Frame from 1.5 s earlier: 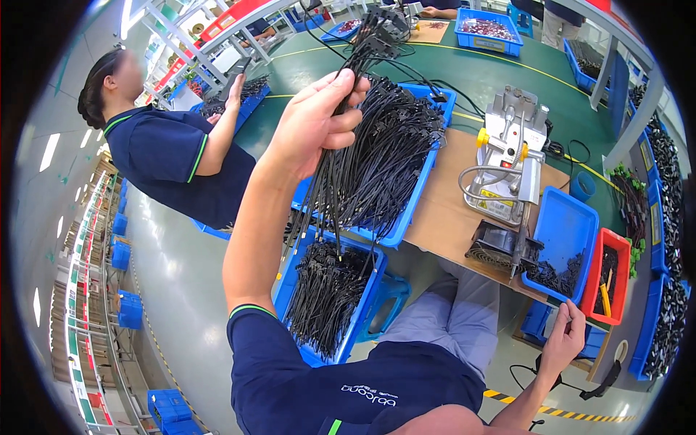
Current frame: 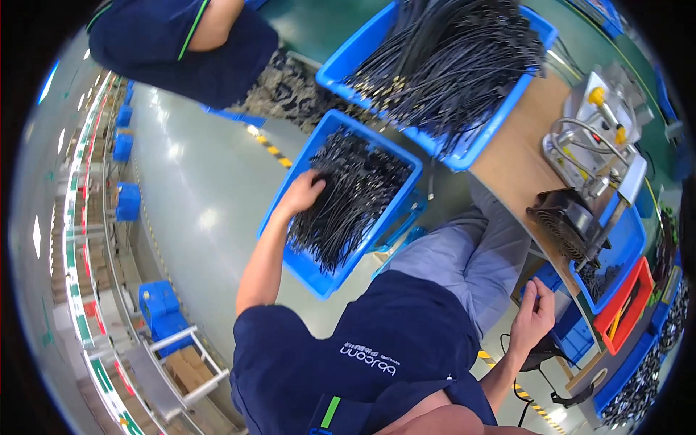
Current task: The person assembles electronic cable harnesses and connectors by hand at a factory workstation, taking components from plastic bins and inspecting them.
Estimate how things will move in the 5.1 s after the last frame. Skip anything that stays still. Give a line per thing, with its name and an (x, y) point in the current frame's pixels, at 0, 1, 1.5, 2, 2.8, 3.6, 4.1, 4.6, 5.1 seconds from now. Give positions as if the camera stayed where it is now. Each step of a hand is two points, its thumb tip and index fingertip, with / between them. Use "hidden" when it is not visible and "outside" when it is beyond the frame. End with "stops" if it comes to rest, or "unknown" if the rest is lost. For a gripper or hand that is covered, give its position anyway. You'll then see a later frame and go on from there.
small bunch of black cables: hidden hidden hidden hidden hidden (454, 31) (460, 15) outside outside
left hand: (319, 179)/(315, 177) (501, 72)/(496, 65) (490, 20)/(479, 11) (488, 40)/(479, 32) (483, 37)/(470, 29) (479, 22)/(466, 20) (482, 6)/(474, 8) outside outside
right hand: (530, 287)/(533, 282) (519, 284)/(522, 281) (517, 277)/(521, 275) stops

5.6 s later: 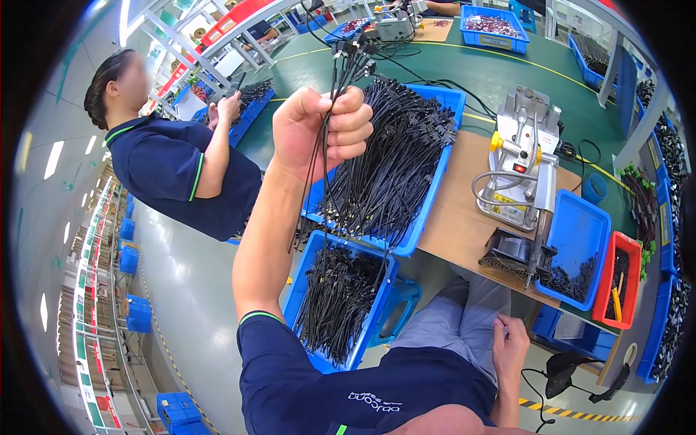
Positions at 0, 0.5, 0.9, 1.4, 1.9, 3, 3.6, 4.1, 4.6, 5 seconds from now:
small bunch of black cables: (331, 107) (227, 244) (329, 298) hidden hidden hidden hidden hidden hidden hidden
thick bundle of black cables: hidden (354, 145) (354, 145) (354, 145) (358, 131) (308, 99) (271, 107) (312, 191) (322, 225) (339, 237)
few black cables with connectors: hidden hidden hidden hidden hidden hidden hidden (371, 236) (384, 262) (390, 259)
left hand: (323, 99)/(326, 112) (225, 233)/(233, 231) (326, 290)/(318, 279) (347, 159)/(330, 143) (374, 133)/(351, 126) (312, 75)/(319, 79) (253, 87)/(278, 83) (282, 186)/(310, 191) (296, 231)/(309, 243) (318, 239)/(331, 253)
right hand: (497, 324)/(499, 321) (495, 323)/(496, 319) (493, 320)/(495, 316) (487, 320)/(488, 317) (497, 316)/(499, 312) (494, 317)/(496, 313) (491, 324)/(493, 320) (424, 277)/(423, 235) (391, 290)/(381, 294) (394, 292)/(388, 291)

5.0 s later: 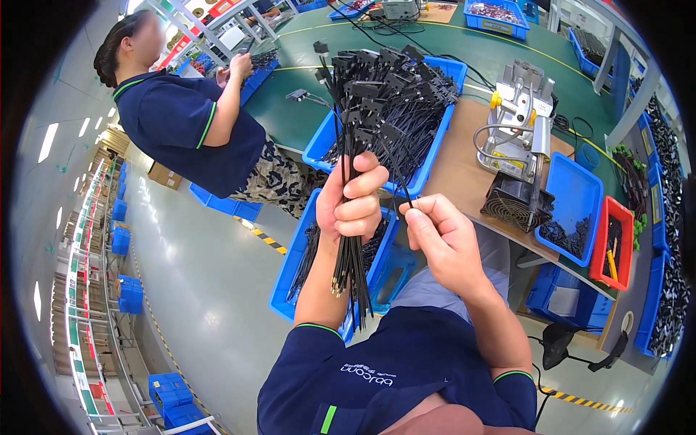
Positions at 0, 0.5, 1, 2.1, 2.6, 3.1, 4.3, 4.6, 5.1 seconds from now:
thick bundle of black cables: (350, 174) (349, 173) (347, 176) (339, 171) (345, 179) (364, 177) (317, 182) (253, 193) (264, 196)
few black cables with connectors: (403, 185) (413, 174) (417, 175) (425, 171) (431, 172) (474, 183) (388, 219) (416, 199) (441, 150)
left hand: (338, 158)/(351, 167) (330, 164)/(340, 180) (325, 170)/(335, 187) (323, 167)/(332, 183) (335, 164)/(349, 179) (356, 175)/(380, 182) (300, 178)/(323, 178) (231, 193)/(248, 185) (246, 203)/(260, 197)
right hand: (407, 216)/(401, 217) (412, 211)/(403, 212) (414, 215)/(404, 215) (419, 216)/(407, 214) (423, 217)/(410, 216) (444, 215)/(433, 208) (386, 230)/(390, 237) (409, 205)/(404, 212) (442, 146)/(435, 149)

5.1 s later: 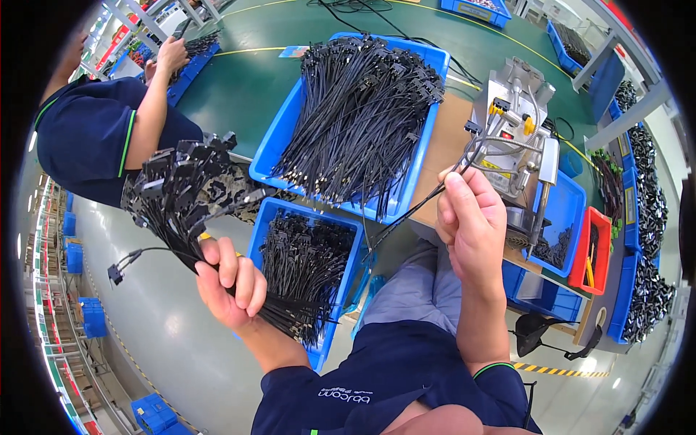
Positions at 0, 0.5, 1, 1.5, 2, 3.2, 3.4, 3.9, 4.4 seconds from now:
thick bundle of black cables: (212, 256) (221, 237) (224, 228) (220, 238) (219, 246) (277, 271) (315, 278) (335, 282) (351, 282)
few black cables with connectors: (448, 183) (444, 177) (453, 178) (416, 121) (404, 136) hidden hidden hidden hidden
left hand: (191, 266)/(208, 257) (199, 245)/(216, 241) (203, 236)/(221, 230) (203, 246)/(220, 243) (207, 257)/(224, 252) (264, 276)/(290, 272) (309, 282)/(334, 272) (346, 291)/(353, 278) (368, 290)/(368, 273)
right hand: (450, 177)/(438, 180) (442, 177)/(430, 179) (451, 183)/(437, 184) (415, 101)/(410, 112) (404, 120)/(400, 122) (416, 204)/(396, 196) (388, 266)/(376, 243) (409, 246)/(401, 239) (392, 268)/(385, 250)

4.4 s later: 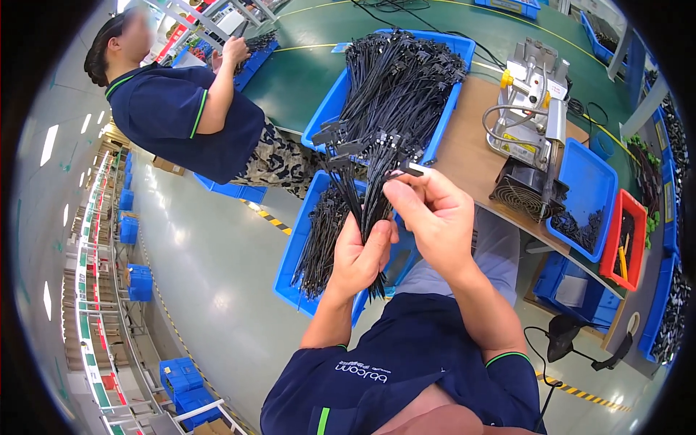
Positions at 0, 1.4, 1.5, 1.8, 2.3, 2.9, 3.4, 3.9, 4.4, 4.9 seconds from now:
thick bundle of black cables: (367, 215) (387, 225) (387, 225) (386, 225) (387, 221) (386, 221) (379, 219) (304, 210) (273, 230) (283, 226)
few black cables with connectors: hidden hidden hidden hidden hidden (421, 217) (416, 225) (392, 243) (401, 38) hidden
left hand: (380, 224)/(383, 211) (389, 242)/(401, 238) (390, 241)/(402, 238) (390, 236)/(403, 232) (392, 231)/(405, 221) (392, 235)/(406, 222) (389, 231)/(400, 219) (304, 213)/(319, 208) (270, 234)/(281, 227) (285, 233)/(297, 226)
right hand: (390, 190)/(388, 177) (433, 202)/(429, 208) (437, 202)/(431, 203) (436, 200)/(430, 197) (418, 222)/(429, 192) (434, 207)/(418, 205) (426, 212)/(415, 200) (402, 225)/(389, 213) (416, 14)/(409, 18) (414, 59)/(424, 55)

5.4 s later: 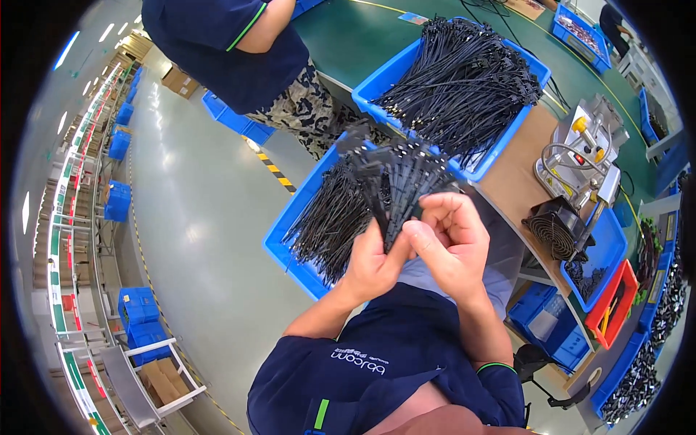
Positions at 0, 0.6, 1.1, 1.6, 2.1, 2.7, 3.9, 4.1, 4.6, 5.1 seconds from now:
thick bundle of black cables: (394, 212) (414, 233) (400, 250) (343, 255) (227, 273) (316, 259) (317, 257) (316, 257) (318, 258) (236, 263)
single black cable with connector: hidden hidden (431, 234) (384, 248) (361, 222) hidden hidden hidden hidden hidden
few black cables with connectors: hidden hidden hidden hidden hidden hidden (350, 234) (351, 233) (352, 236) (354, 211)
left hand: (406, 232)/(406, 218) (426, 260)/(421, 238) (422, 268)/(409, 247) (342, 261)/(352, 246) (225, 268)/(222, 261) (330, 268)/(334, 262) (343, 267)/(348, 255) (342, 269)/(349, 261) (342, 268)/(348, 258) (253, 260)/(256, 253)
right hand: (406, 228)/(417, 206) (414, 260)/(429, 240) (406, 245)/(400, 244) (368, 250)/(359, 252) (368, 206)/(354, 218) (325, 239)/(326, 240) (345, 241)/(349, 244) (344, 240)/(345, 242) (341, 244)/(339, 239) (355, 201)/(350, 203)

